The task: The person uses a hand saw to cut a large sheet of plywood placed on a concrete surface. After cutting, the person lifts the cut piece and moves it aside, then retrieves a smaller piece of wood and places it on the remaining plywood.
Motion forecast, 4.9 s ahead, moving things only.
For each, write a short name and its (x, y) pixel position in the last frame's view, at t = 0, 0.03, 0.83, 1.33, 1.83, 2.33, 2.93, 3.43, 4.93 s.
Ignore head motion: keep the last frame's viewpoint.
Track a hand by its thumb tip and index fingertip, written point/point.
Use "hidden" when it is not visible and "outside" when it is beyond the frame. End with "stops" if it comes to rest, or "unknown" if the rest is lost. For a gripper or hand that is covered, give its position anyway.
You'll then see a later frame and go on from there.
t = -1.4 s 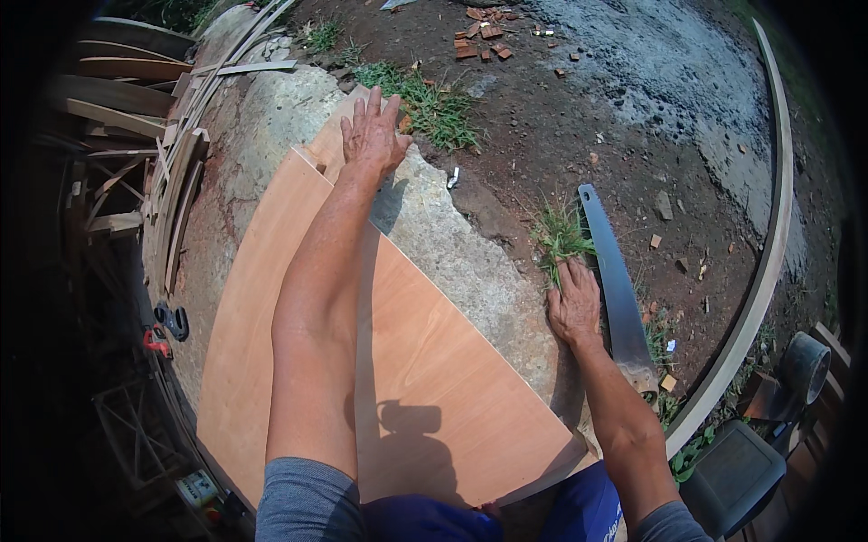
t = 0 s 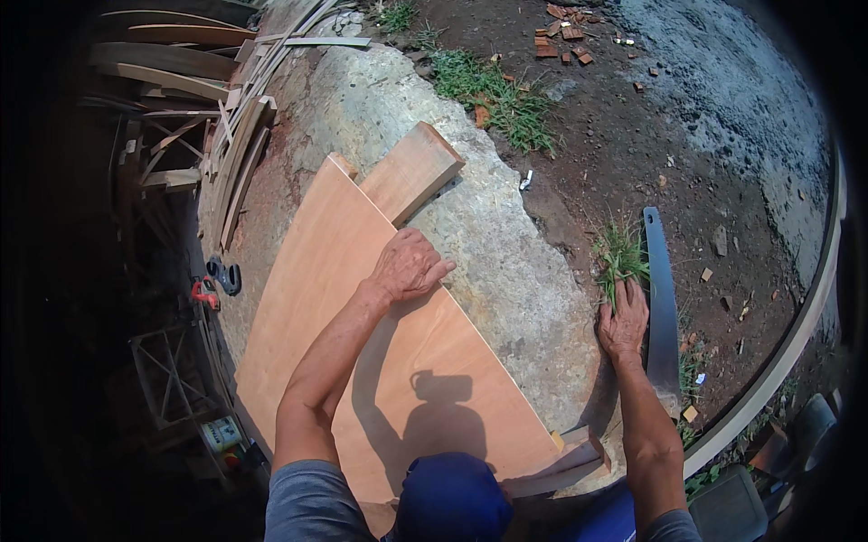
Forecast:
hand saw with wooden handle: (663, 322) (663, 322) (663, 322) (663, 322) (663, 322) (671, 324) (616, 317) (397, 211) (381, 172)
large curved plywood panel: (373, 359) (375, 362) (418, 344) (436, 331) (436, 340) (436, 340) (436, 340) (436, 340) (412, 343)
left hand: (442, 242)/(433, 243) (444, 256)/(430, 261) (544, 246)/(515, 263) (507, 233)/(503, 220) (405, 169)/(371, 150) (414, 168)/(379, 147) (415, 162)/(377, 143) (391, 148)/(388, 155) (390, 133)/(391, 156)
right hand: (607, 305)/(618, 277) (608, 305)/(619, 276) (610, 289)/(622, 260) (611, 291)/(622, 262) (638, 307)/(643, 282) (640, 422)/(662, 409) (647, 453)/(701, 386) (481, 325)/(504, 273) (461, 254)/(474, 202)

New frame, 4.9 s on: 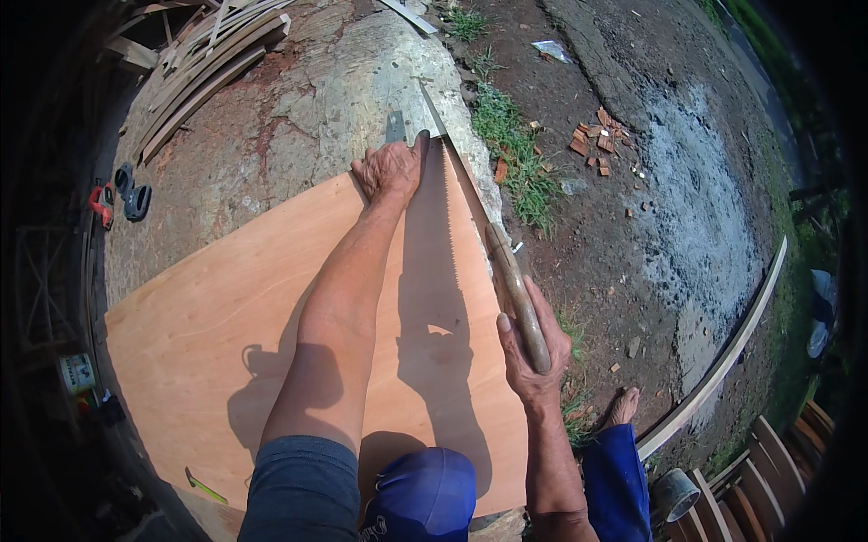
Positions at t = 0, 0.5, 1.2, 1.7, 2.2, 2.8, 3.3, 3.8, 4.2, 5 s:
hand saw with wooden handle: (486, 224) (503, 280) (482, 207) (469, 176) (465, 183) (510, 305) (511, 320) (517, 323) (507, 315) (466, 172)
left hand: (423, 143)/(404, 161) (421, 144)/(416, 140) (417, 151)/(422, 146) (418, 154)/(422, 148) (419, 146)/(417, 149) (426, 145)/(421, 152) (427, 147)/(419, 155) (430, 146)/(421, 153) (425, 146)/(415, 154) (414, 151)/(409, 148)
right hand: (500, 323)/(529, 285) (515, 379)/(544, 343) (497, 305)/(524, 264) (484, 279)/(513, 238) (483, 283)/(510, 242) (522, 400)/(548, 363) (517, 416)/(542, 384) (524, 415)/(549, 383) (520, 406)/(543, 372) (481, 282)/(502, 234)

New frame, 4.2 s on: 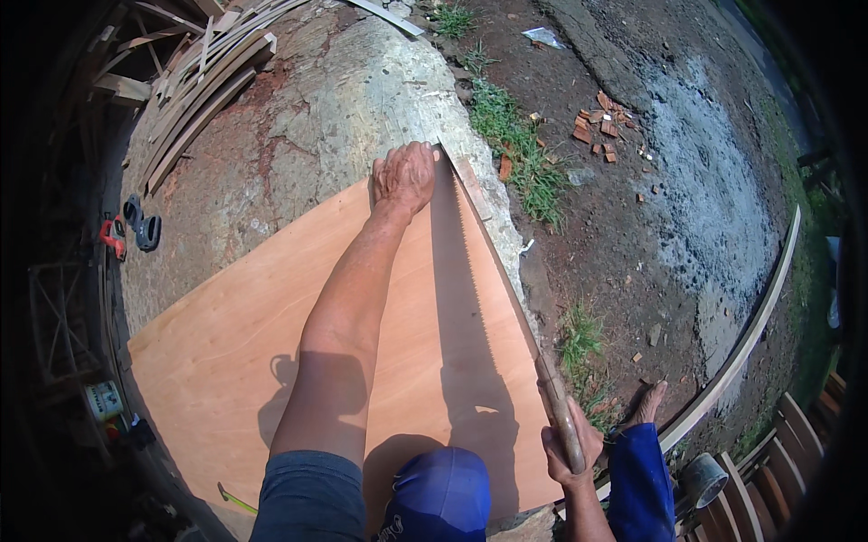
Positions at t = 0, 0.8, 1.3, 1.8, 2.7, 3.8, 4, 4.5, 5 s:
hand saw with wooden handle: (521, 318) (466, 179) (475, 207) (453, 179) (455, 173) (495, 274) (501, 269) (493, 257) (487, 224)
large curved plywood panel: (336, 355) (343, 360) (349, 360) (344, 368) (349, 363) (353, 362) (358, 356) stops
left hand: (425, 152)/(418, 161) (415, 158)/(411, 155) (415, 154)/(410, 157) (412, 149)/(407, 145) (406, 156)/(404, 147) (414, 149)/(405, 156) (421, 154)/(412, 159) (421, 151)/(412, 158) (421, 145)/(414, 152)
right hand: (539, 409)/(560, 374) (492, 289)/(510, 238) (502, 310)/(521, 260) (486, 288)/(502, 239) (478, 280)/(494, 226) (525, 381)/(539, 339) (524, 369)/(541, 326) (519, 363)/(536, 321) (510, 332)/(525, 286)

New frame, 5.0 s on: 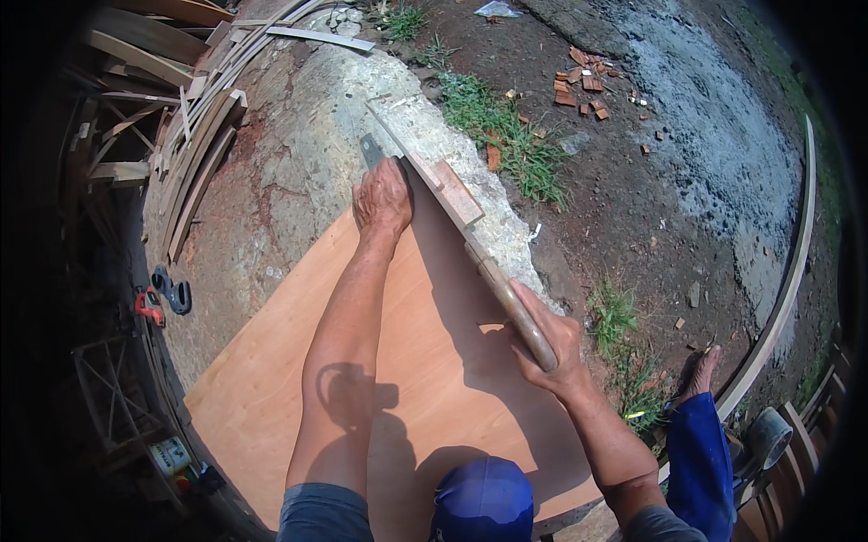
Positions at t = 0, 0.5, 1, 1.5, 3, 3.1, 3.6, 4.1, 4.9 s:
hand saw with wooden handle: (461, 228) (443, 204) (434, 191) (427, 182) (428, 186) (473, 261) (488, 273) (483, 271) (465, 230)
right hand: (515, 334)/(517, 283) (499, 312)/(501, 257) (493, 311)/(493, 251) (490, 295)/(490, 241) (484, 296)/(482, 240) (532, 364)/(534, 317) (545, 381)/(546, 333) (544, 378)/(545, 331) (525, 337)/(523, 285)

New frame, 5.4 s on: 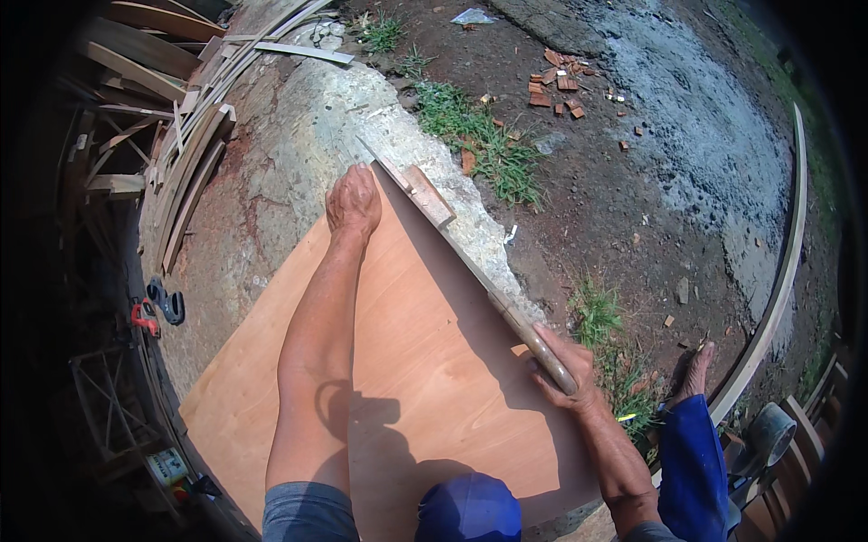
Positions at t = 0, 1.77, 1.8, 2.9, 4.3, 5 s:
hand saw with wooden handle: (475, 271) (680, 410) (681, 408) hidden (96, 114) (79, 291)
large curved plywood panel: (373, 383) (338, 440) stops
left hand: (362, 166)/(360, 179) (400, 249)/(371, 222) (405, 252)/(375, 225) outside/(448, 522) (153, 327)/(190, 315) (115, 400)/(128, 393)
right hand: (539, 374)/(542, 331) (671, 513)/(710, 459) (673, 516)/(710, 462) unknown

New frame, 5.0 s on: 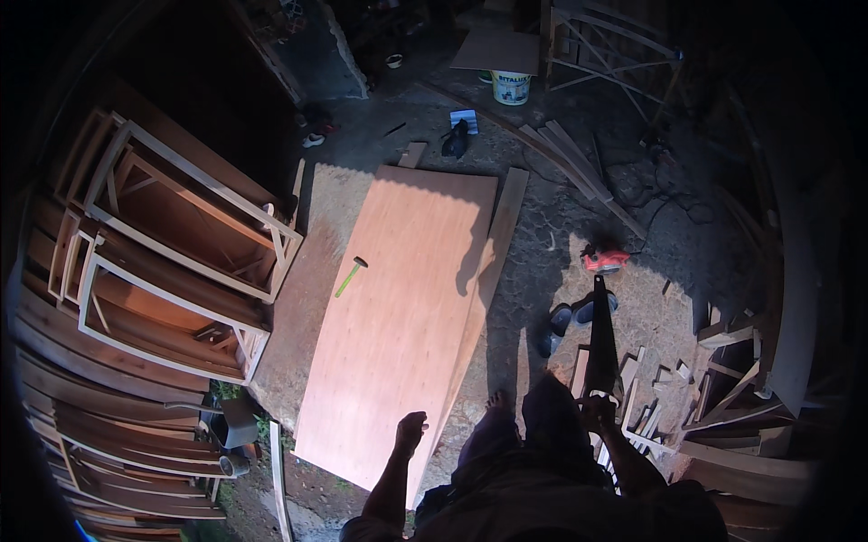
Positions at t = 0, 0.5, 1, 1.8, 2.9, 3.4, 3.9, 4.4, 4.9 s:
hand saw with wooden handle: (602, 352) (569, 235) (560, 232) (539, 221) (539, 221) (539, 221) (539, 221) (539, 221) hidden
large curved plywood panel: (400, 318) (400, 318) (400, 318) (400, 318) (400, 318) (390, 296) (395, 292) (411, 296) (361, 306)
hammer with green handle: (350, 275) (350, 275) (350, 275) (350, 275) (487, 235) (513, 295) stops
left hand: (420, 417)/(423, 417) (458, 417)/(460, 420) (425, 306)/(421, 307) (352, 279)/(345, 291) (496, 250)/(494, 249) (444, 341)/(444, 346) (435, 376)/(440, 373) (433, 372)/(432, 377) (346, 353)/(351, 356)
right hand: (571, 411)/(574, 402) (566, 285)/(563, 275) (554, 275)/(551, 266) (493, 255)/(490, 244) (496, 254)/(490, 239) (511, 290)/(508, 281) (479, 261)/(479, 262) (463, 241)/(463, 239) (395, 203)/(398, 201)

